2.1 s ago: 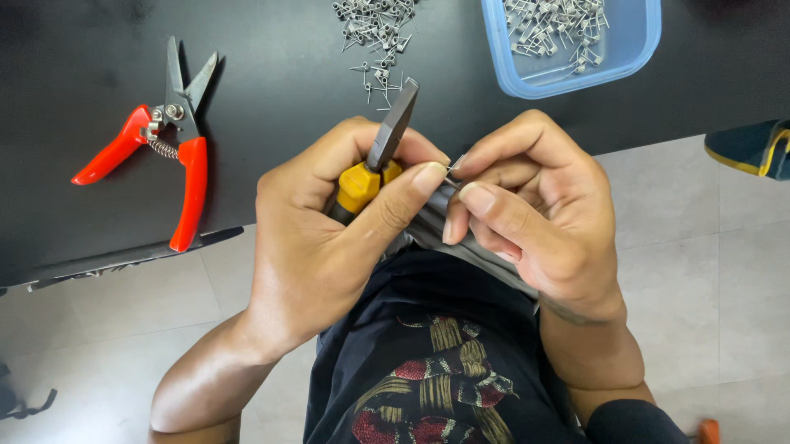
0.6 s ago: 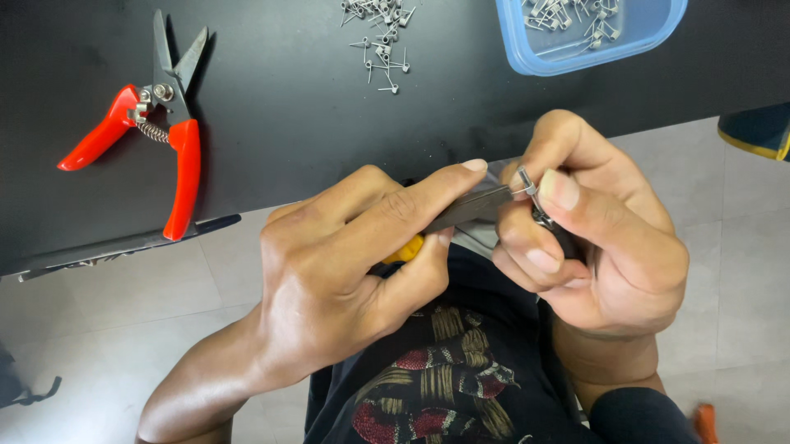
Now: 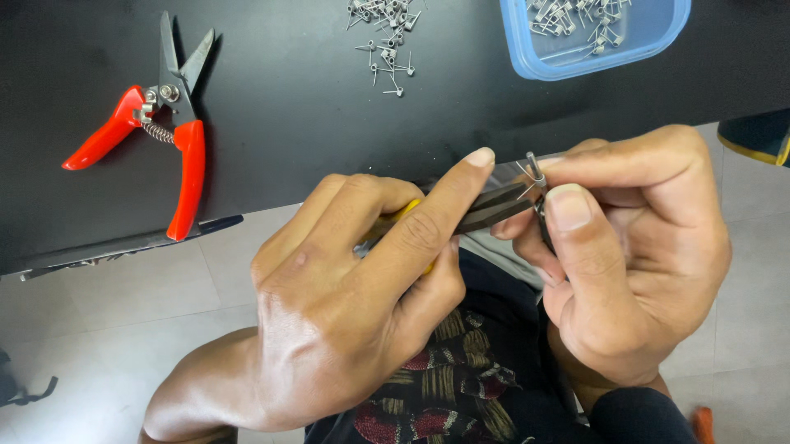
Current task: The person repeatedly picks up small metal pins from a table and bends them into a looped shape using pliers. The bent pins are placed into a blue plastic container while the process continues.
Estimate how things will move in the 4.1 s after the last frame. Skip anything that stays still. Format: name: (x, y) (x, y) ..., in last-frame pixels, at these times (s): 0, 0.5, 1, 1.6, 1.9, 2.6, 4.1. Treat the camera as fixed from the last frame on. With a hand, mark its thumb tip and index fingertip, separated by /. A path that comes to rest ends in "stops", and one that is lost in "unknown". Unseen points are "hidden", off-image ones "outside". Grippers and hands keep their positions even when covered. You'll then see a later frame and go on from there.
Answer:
yellow-handled pliers: (459, 217) (473, 234) (467, 210) (368, 118) (388, 105) (430, 207) (444, 224)
black-handled metal rod tool: (542, 216) (570, 220) (555, 157) (626, 82) (509, 128) (595, 204) (566, 224)
small coiled metal pin: (538, 180) (559, 186) (549, 168) (624, 41) hidden hidden hidden
small coiled metal pin: hidden hidden hidden hidden hidden (526, 125) (548, 189)
left hand: (426, 202)/(477, 163) (438, 213)/(493, 186) (412, 190)/(471, 151) (372, 110)/(388, 84) (384, 103)/(397, 101) (446, 175)/(458, 136) (444, 205)/(480, 164)
right hand: (566, 190)/(564, 177) (578, 175)/(548, 194) (560, 162)/(557, 161) (642, 93)/(638, 46) (523, 138)/(502, 92) (541, 134)/(521, 118) (569, 189)/(563, 187)

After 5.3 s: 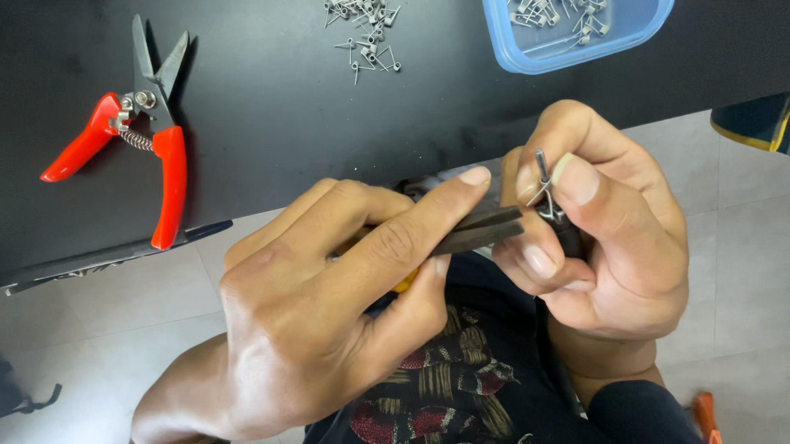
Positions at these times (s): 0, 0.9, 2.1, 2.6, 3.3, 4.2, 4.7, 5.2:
yellow-handled pliers: (447, 242) (355, 150) (343, 178) (394, 195) (420, 234) (441, 218) (452, 232) (442, 216)
black-handled metal rod tool: (557, 220) (588, 101) (442, 185) (539, 197) (500, 174) (518, 211) (538, 223) (524, 159)
small coiled metal pin: (544, 184) (582, 117) hidden hidden hidden hidden hidden hidden
small coiled metal pin: hidden hidden (429, 179) (467, 142) (497, 177) (512, 176) (527, 185) (519, 172)
left hand: (429, 223)/(465, 184) (362, 135)/(384, 89) (412, 180)/(412, 179) (396, 196)/(413, 132) (409, 230)/(432, 181) (398, 198)/(447, 165) (394, 202)/(457, 173) (362, 201)/(443, 157)
right hand: (561, 168)/(534, 197) (614, 108)/(603, 127) (458, 184)/(445, 168) (479, 142)/(490, 129) (510, 183)/(514, 165) (537, 191)/(538, 173) (545, 176)/(526, 201) (530, 166)/(523, 168)

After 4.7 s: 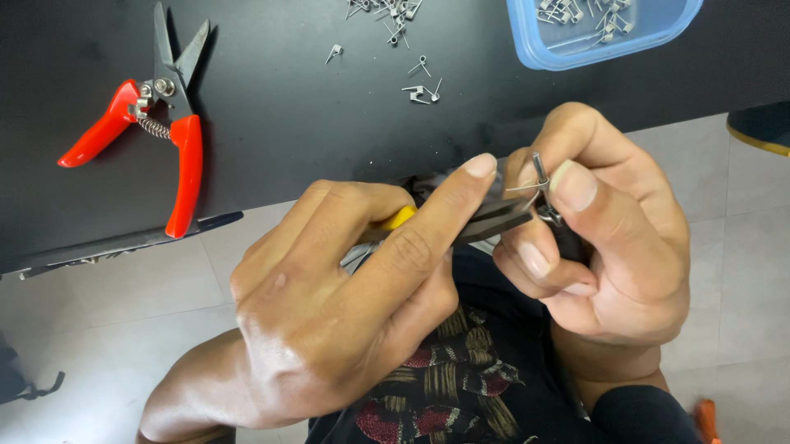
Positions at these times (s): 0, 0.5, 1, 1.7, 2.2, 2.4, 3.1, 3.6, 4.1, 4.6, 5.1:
yellow-handled pliers: (467, 229) (457, 213) (359, 152) (357, 132) (384, 145) (410, 183) (458, 195) (456, 230) (436, 219) (479, 214) (473, 220)
black-handled metal rod tool: (553, 222) (539, 158) (602, 85) (489, 202) (549, 193) (573, 184) (570, 202) (566, 226) (559, 192) (550, 208) (572, 213)
small coiled metal pin: (543, 184) (535, 171) (593, 95) hidden hidden hidden hidden hidden hidden hidden hidden
small coiled metal pin: hidden hidden hidden (434, 131) (470, 120) (516, 121) (527, 147) (554, 192) (555, 150) (550, 176) (562, 176)
left hand: (409, 198)/(474, 171) (376, 197)/(460, 154) (365, 129)/(382, 87) (414, 133)/(411, 147) (437, 150)/(444, 149) (430, 177)/(440, 107) (387, 189)/(460, 135) (436, 207)/(481, 164) (409, 209)/(453, 161) (425, 191)/(490, 151) (428, 196)/(488, 158)
right hand: (563, 174)/(542, 200) (546, 165)/(537, 168) (624, 89)/(615, 100) (473, 158)/(454, 156) (503, 135)/(493, 119) (526, 121)/(544, 110) (536, 162)/(530, 144) (577, 192)/(565, 192) (587, 168)/(563, 148) (573, 182)/(567, 172) (579, 163)/(557, 184)

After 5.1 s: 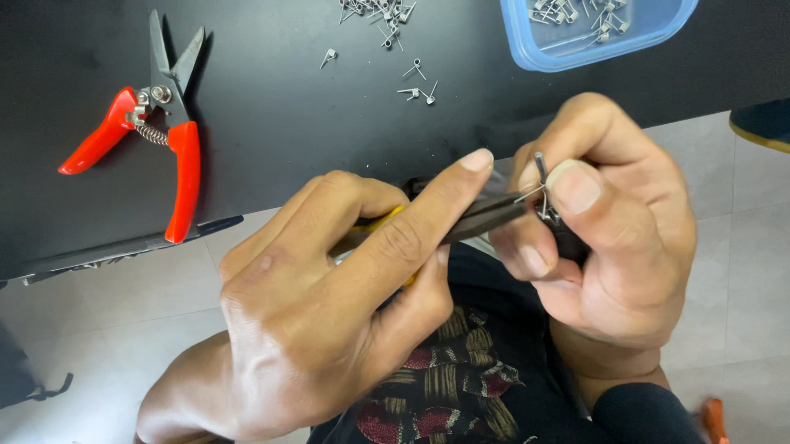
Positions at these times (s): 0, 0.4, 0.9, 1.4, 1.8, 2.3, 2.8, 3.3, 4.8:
yellow-handled pliers: (457, 228) (455, 225) (157, 191) (173, 270) (299, 257) (479, 238) (448, 243) (177, 171) (376, 245)
red-handled snips: (157, 110) (157, 110) (161, 120) (145, 200) (499, 269) (581, 238) (549, 250) (189, 106) (174, 84)
black-handled metal rod tool: (554, 222) (549, 169) (623, 220) (632, 220) (645, 221) (612, 251) (743, 139) (587, 205) (480, 159)
small coiled metal pin: (544, 185) (540, 183) (671, 177) (693, 176) (719, 188) hidden hidden hidden hidden
small coiled metal pin: (330, 54) (330, 54) (330, 54) (330, 54) (330, 54) (330, 54) (330, 54) (330, 54) (471, 150)
left hand: (414, 204)/(469, 167) (397, 200)/(463, 158) (250, 165)/(147, 80) (80, 270)/(198, 170) (507, 348)/(500, 216) (591, 322)/(561, 178) (552, 333)/(515, 202) (253, 125)/(163, 93) (407, 176)/(406, 139)
right hand: (559, 173)/(541, 192) (554, 170)/(554, 176) (699, 192)/(658, 190) (712, 189)/(665, 188) (730, 199)/(686, 187) (724, 181)/(670, 165) (713, 172)/(663, 160) (602, 141)/(624, 93) (492, 158)/(470, 138)

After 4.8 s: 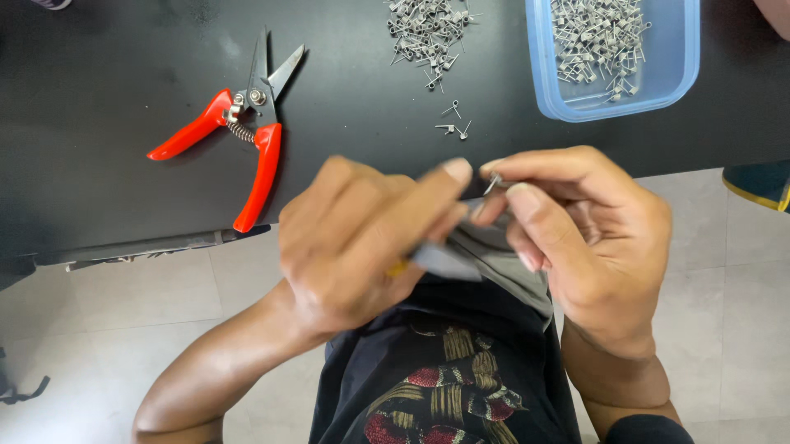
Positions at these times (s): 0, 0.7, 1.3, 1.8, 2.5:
yellow-handled pliers: (417, 257) (463, 212) (456, 250) (443, 232) (484, 232)
black-handled metal rod tool: (506, 190) (581, 227) (549, 193) (555, 237) (551, 237)
small coiled metal pin: (495, 181) (530, 177) (548, 196) (536, 181) (548, 200)
left hand: (447, 199)/(452, 168) (447, 217)/(475, 167) (461, 246)/(487, 195) (455, 229)/(478, 183) (440, 216)/(494, 186)
right hand: (517, 190)/(497, 171) (544, 181)/(559, 166) (562, 195)/(573, 184) (555, 192)/(542, 184) (564, 202)/(566, 199)

